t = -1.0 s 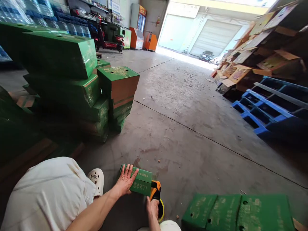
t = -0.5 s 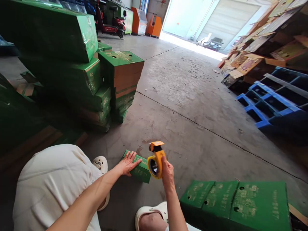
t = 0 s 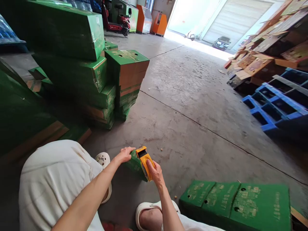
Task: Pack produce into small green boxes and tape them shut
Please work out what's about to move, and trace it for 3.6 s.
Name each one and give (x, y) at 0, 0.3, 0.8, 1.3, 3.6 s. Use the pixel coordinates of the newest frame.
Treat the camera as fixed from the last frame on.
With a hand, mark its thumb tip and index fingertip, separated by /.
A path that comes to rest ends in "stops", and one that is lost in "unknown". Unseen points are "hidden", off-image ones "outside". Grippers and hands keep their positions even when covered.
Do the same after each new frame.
small green box: (135, 164) (132, 166) (132, 166) (132, 166) (143, 166)
left hand: (135, 158)/(137, 151) (137, 149)/(136, 155) (135, 151)/(133, 152) (122, 144)/(123, 145) (127, 172)/(136, 150)
right hand: (147, 159)/(148, 167) (144, 161)/(145, 166) (141, 159)/(142, 167) (142, 161)/(145, 169) (139, 165)/(144, 170)

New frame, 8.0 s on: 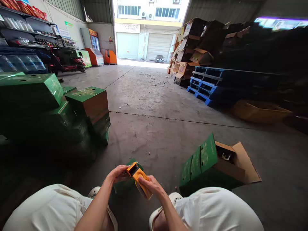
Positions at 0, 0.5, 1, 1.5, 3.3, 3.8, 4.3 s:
orange tape dispenser: (139, 178) (139, 179) (142, 192) hidden hidden (132, 182) (125, 175)
small green box: (125, 182) (125, 182) (125, 182) (125, 182) (125, 172) (122, 168) (117, 165)
left hand: (131, 165)/(131, 169) (132, 167)/(129, 168) (124, 160)/(123, 162) (123, 164)/(122, 167) (119, 184)/(120, 162) (118, 172)/(118, 160) (114, 180)/(114, 170)
right hand: (138, 178)/(141, 185) (137, 176)/(139, 185) (138, 188)/(142, 197) unknown

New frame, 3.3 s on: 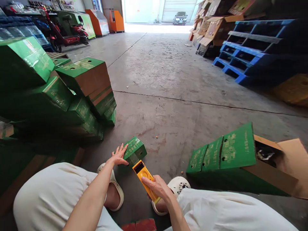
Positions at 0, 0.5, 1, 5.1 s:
orange tape dispenser: hidden (138, 165) (131, 158) (151, 176)
small green box: (132, 153) (130, 150) (125, 146) (128, 150)
left hand: (126, 165)/(127, 145) (125, 154)/(125, 143) (122, 161)/(121, 152) (123, 162)/(120, 143)

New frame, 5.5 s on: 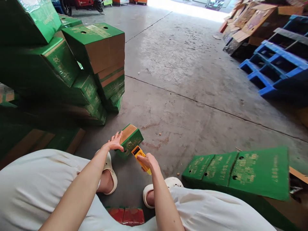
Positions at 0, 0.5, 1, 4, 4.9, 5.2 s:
orange tape dispenser: (142, 159) (143, 155) (153, 157) hidden (157, 173) (157, 173)
small green box: (129, 139) (130, 139) (130, 139) hidden (83, 3) (83, 3)
small green box: (262, 176) (262, 176) (262, 176) (262, 176) (262, 176) (247, 162)
left hand: (122, 151)/(122, 131) (126, 149)/(122, 131) (130, 140)/(121, 130) (58, 69)/(80, 72) (156, 135)/(153, 132) (157, 138)/(153, 134)
right hand: (139, 157)/(142, 161) (140, 152)/(144, 155) (155, 158)/(157, 162) unknown

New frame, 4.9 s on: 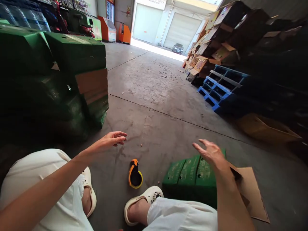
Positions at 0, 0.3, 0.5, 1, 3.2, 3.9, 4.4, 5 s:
small green box: (216, 170) (203, 159) (195, 152) (173, 133) (117, 164) (117, 161) (115, 159) (112, 162)
left hand: (127, 136)/(127, 136) (129, 139)/(128, 139) (125, 137)/(125, 137) (116, 125)/(118, 130) (109, 153)/(107, 149) (108, 158)/(107, 152) (108, 158)/(107, 151) (115, 171)/(118, 154)

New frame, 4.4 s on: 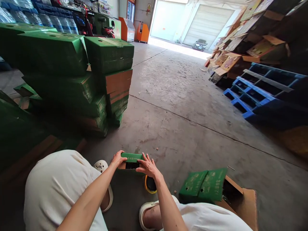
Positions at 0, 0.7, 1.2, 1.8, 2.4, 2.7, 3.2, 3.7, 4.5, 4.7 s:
orange tape dispenser: (150, 184) (150, 184) (150, 184) (150, 184) (151, 175) (156, 173) (137, 157) (136, 157) (139, 161) hidden
small green box: (131, 161) (129, 163) (132, 164) (133, 165) (132, 163) (133, 165) (132, 164) (136, 165) (140, 169) (140, 169)
left hand: (125, 159)/(124, 153) (132, 174)/(135, 156) (133, 175)/(133, 154) (130, 175)/(135, 156) (133, 178)/(136, 155) (133, 177)/(139, 157) (133, 176)/(135, 156) (126, 172)/(134, 154) (133, 153)/(131, 159) (135, 155)/(133, 159)
right hand: (136, 168)/(136, 161) (136, 164)/(136, 154) (136, 177)/(136, 154) (149, 160)/(150, 159) (145, 176)/(147, 177) (158, 167)/(157, 177) (139, 152)/(141, 158) (137, 155)/(141, 162) (140, 161)/(146, 164) unknown

